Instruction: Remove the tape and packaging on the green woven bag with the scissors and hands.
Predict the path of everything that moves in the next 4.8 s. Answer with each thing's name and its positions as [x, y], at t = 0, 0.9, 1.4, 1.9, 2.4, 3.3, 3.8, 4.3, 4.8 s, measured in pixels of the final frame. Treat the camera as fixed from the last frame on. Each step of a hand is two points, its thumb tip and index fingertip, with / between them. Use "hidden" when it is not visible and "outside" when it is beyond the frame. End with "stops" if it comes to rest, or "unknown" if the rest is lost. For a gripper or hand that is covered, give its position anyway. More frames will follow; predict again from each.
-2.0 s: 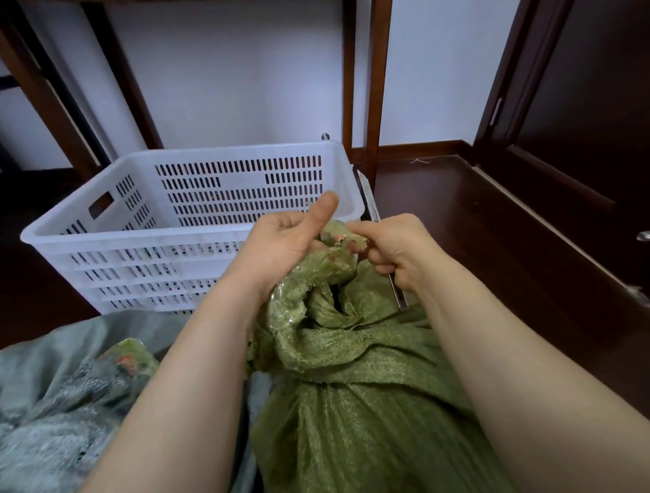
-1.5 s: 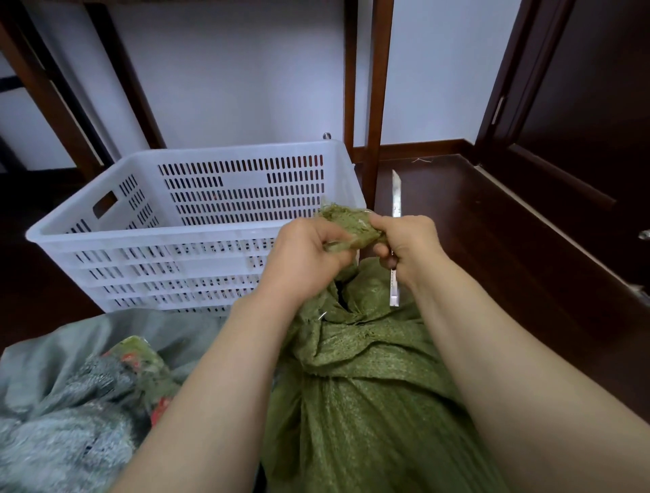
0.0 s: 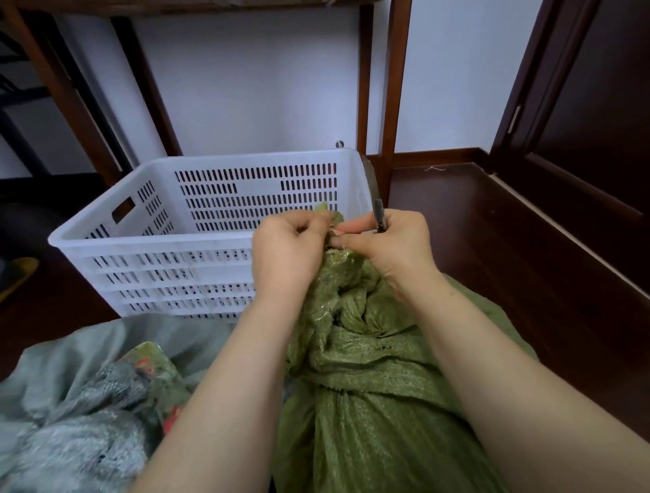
green woven bag: [371, 386] [368, 400] [368, 394] [375, 405] [393, 381] [377, 375] [380, 381] [373, 378] [386, 373]
slim metal utility knife: [379, 211] [390, 311] [379, 304] [351, 285] [390, 239] [395, 280] [387, 274] [384, 307] [407, 197]
greenish strip of tape: [323, 211] [315, 213] [320, 212] [297, 246] [288, 206] [284, 202] [295, 193] [311, 202] [258, 218]
left hand: [328, 214]/[336, 230] [318, 202]/[314, 245] [323, 223]/[326, 211] [311, 252]/[307, 271] [296, 212]/[288, 252] [295, 204]/[287, 238] [305, 197]/[292, 219] [323, 215]/[315, 239] [270, 226]/[269, 252]
right hand: [327, 244]/[339, 231] [321, 241]/[334, 271] [323, 234]/[333, 257] [306, 284]/[323, 277] [361, 207]/[352, 237] [329, 261]/[341, 281] [326, 253]/[332, 276] [322, 226]/[335, 258] [391, 168]/[380, 190]

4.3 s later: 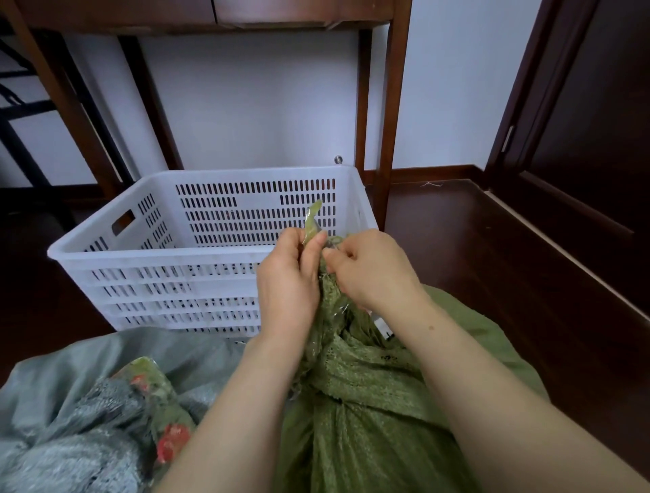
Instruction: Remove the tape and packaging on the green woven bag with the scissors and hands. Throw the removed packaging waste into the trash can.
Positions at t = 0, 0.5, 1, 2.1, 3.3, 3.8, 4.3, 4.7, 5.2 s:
green woven bag: [371, 396] [384, 391] [376, 403] [401, 393] [381, 390] stops
slim metal utility knife: [382, 325] [405, 218] [368, 349] [429, 255] [499, 201] [450, 182] outside outside hidden
greenish strip of tape: [312, 221] [259, 235] [279, 211] [176, 259] [451, 194] [410, 188] [631, 188] outside hidden
left hand: [323, 233]/[315, 257] [270, 243]/[269, 269] [295, 223]/[303, 241] [182, 261]/[213, 268] [465, 220]/[459, 188] [418, 186]/[414, 181] outside outside unknown
right hand: [322, 245]/[334, 275] [390, 189]/[379, 210] [294, 265]/[310, 287] [421, 300]/[435, 294] [457, 191]/[457, 190] [416, 169]/[419, 175] [639, 167]/[646, 185] outside unknown

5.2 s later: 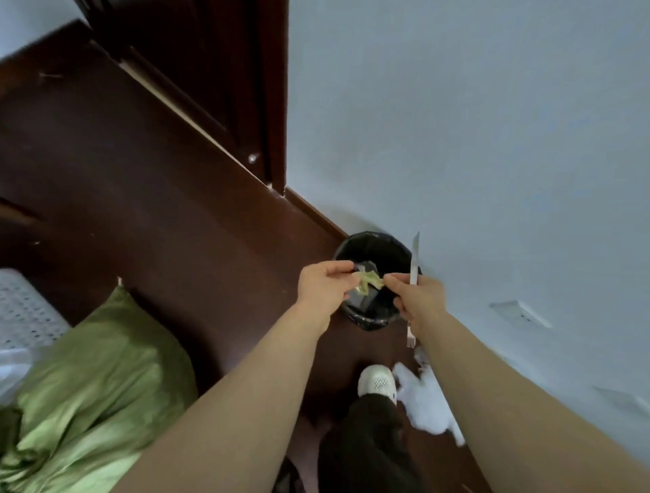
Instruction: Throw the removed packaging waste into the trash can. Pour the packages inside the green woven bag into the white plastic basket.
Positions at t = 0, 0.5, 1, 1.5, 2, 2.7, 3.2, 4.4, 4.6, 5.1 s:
green woven bag: [96, 391] [96, 391] [96, 391] [96, 391] [96, 391] [110, 420] [79, 435] [4, 455] [25, 447] [17, 448]
slim metal utility knife: [413, 288] [423, 258] [347, 301] outside outside [1, 451] [42, 421] outside outside outside
greenish strip of tape: [368, 280] [379, 259] hidden hidden hidden hidden hidden hidden hidden hidden
left hand: [358, 279]/[356, 272] [371, 274]/[369, 272] [288, 334]/[279, 328] outside outside outside outside outside outside outside
right hand: [383, 278]/[385, 280] [410, 274]/[413, 275] [331, 303]/[331, 311] outside outside outside [29, 417]/[34, 444] outside outside outside

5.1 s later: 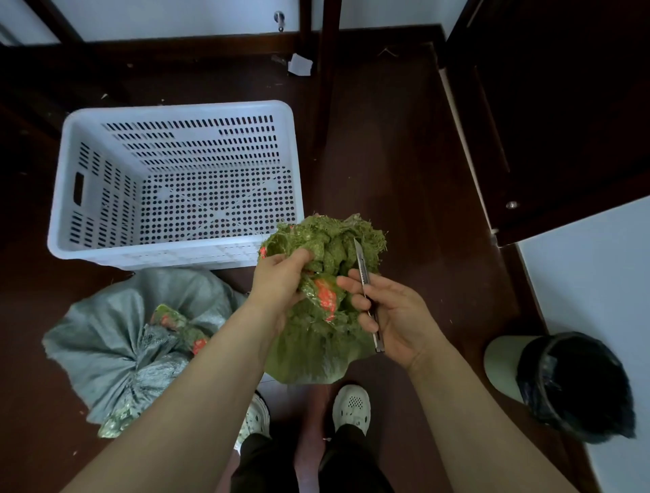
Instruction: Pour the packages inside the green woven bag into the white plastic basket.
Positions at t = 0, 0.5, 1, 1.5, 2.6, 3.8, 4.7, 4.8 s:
green woven bag: [320, 303] [321, 301] [320, 302] [310, 302] [305, 303] [321, 307] [352, 214] [311, 179]
slim metal utility knife: [368, 295] [360, 269] [406, 245] [333, 270] [363, 250] [379, 273] hidden hidden
left hand: [313, 255]/[311, 259] [312, 248]/[312, 254] [300, 273]/[252, 255] [287, 278]/[306, 271] [279, 278]/[272, 274] [234, 313]/[244, 321] [154, 241]/[181, 259] [23, 171]/[78, 176]
right hand: [358, 289]/[346, 277] [356, 279]/[344, 270] [372, 268]/[386, 236] [300, 312]/[311, 274] [329, 278]/[333, 263] [323, 285]/[337, 289] unknown

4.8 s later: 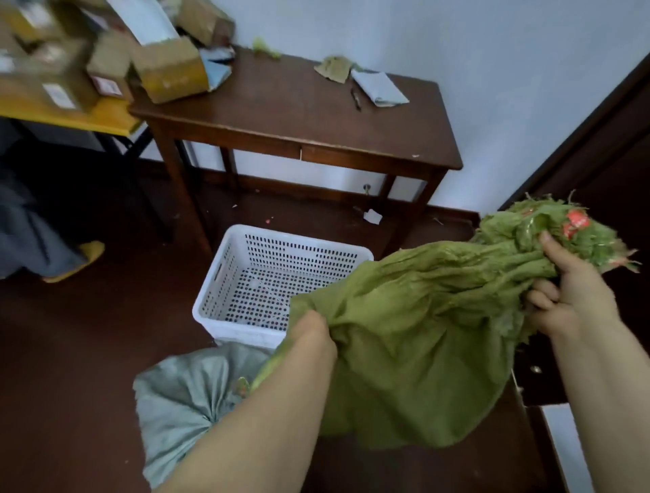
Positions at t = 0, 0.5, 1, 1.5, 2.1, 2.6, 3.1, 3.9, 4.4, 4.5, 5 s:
green woven bag: [427, 335] [289, 246] [245, 247] [236, 260] [235, 268] [246, 266] [256, 254] [236, 283] [230, 261] [238, 266] [244, 268]
slim metal utility knife: hidden hidden [341, 238] [342, 252] [278, 244] [321, 233] [338, 239] [273, 247] [262, 223] [256, 234] [291, 263]
left hand: [313, 305]/[328, 310] [210, 195]/[212, 209] [202, 217]/[208, 226] [228, 245]/[233, 247] [185, 263]/[158, 255] [172, 255]/[177, 266] [218, 208]/[218, 214] [230, 286]/[223, 293] [204, 229]/[207, 261] [221, 230]/[214, 263] [214, 244]/[222, 247]
right hand: [538, 229]/[546, 248] [374, 198]/[386, 207] [310, 235]/[315, 245] [325, 256]/[330, 264] [272, 256]/[270, 255] [312, 238]/[312, 244] [329, 250]/[330, 256] [261, 262]/[263, 262] [246, 237]/[245, 239] [245, 250]/[243, 251] [272, 266]/[292, 275]

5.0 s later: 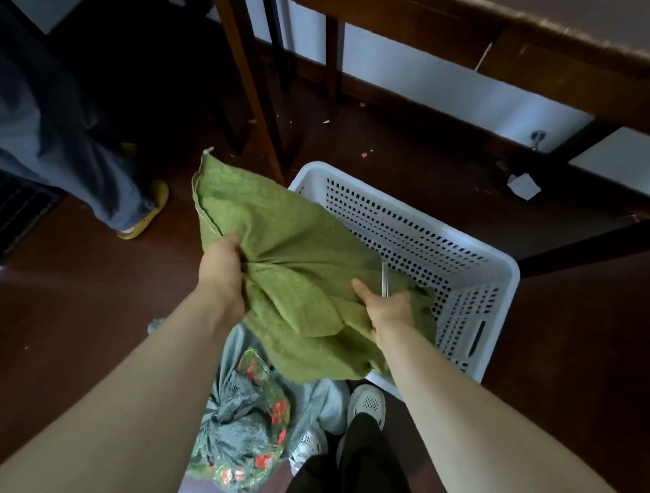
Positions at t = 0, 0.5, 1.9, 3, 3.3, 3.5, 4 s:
green woven bag: [300, 280] [310, 265] [260, 241] [269, 321] [281, 320] [282, 316] [299, 318]
slim metal utility knife: [385, 278] [410, 293] [343, 149] [330, 259] [343, 266] [355, 263] [391, 269]
left hand: [252, 235]/[267, 240] [277, 243]/[280, 228] [206, 189]/[202, 187] [214, 327]/[218, 303] [247, 350]/[265, 305] [274, 266]/[242, 275] [273, 240]/[273, 238]
right hand: [350, 280]/[380, 295] [385, 307]/[383, 314] [326, 155]/[316, 166] [322, 274]/[338, 281] [332, 288]/[339, 285] [343, 271]/[349, 284] [375, 274]/[373, 278]

